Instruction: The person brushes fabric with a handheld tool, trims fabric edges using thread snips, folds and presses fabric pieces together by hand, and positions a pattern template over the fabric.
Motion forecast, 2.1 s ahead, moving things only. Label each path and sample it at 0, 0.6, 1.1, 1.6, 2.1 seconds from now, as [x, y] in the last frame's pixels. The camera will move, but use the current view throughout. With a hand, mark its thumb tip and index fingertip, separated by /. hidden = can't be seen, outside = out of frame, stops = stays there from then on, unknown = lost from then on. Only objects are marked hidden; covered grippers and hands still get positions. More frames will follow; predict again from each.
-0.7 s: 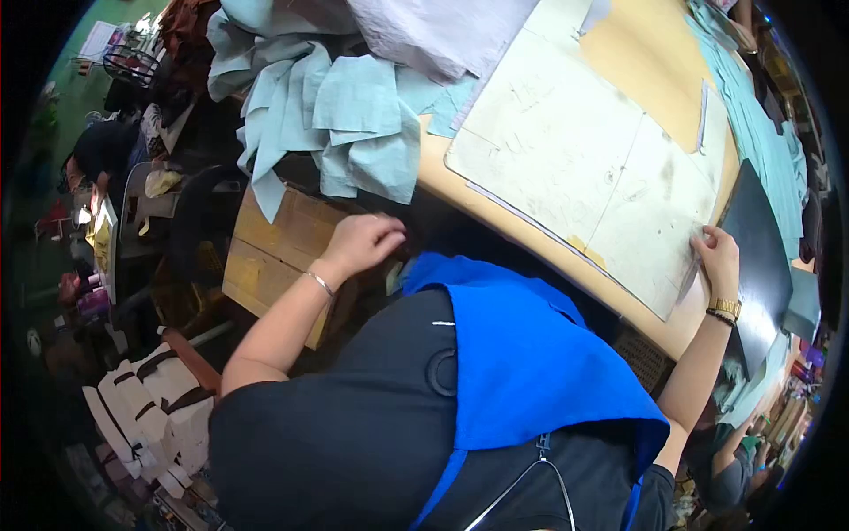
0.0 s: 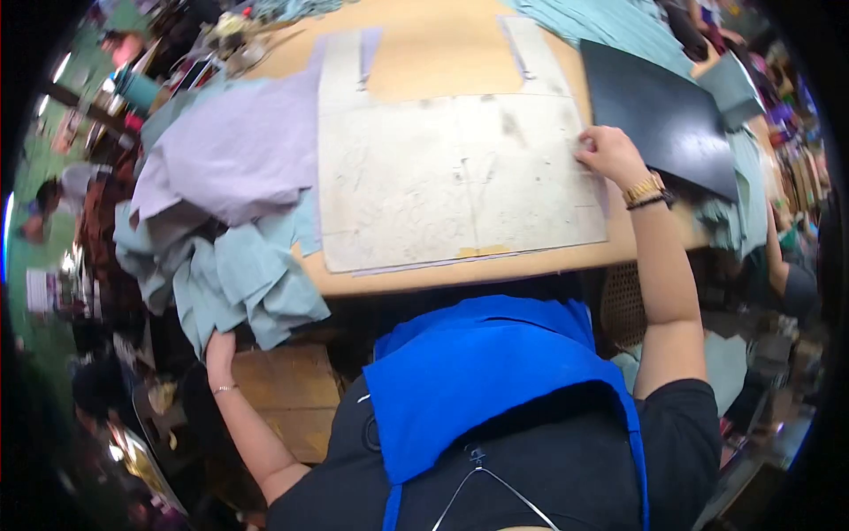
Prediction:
left hand: [228, 318]/[220, 309] [213, 322]/[207, 319] [222, 324]/[213, 321] [215, 319]/[205, 315] [206, 311]/[194, 308]

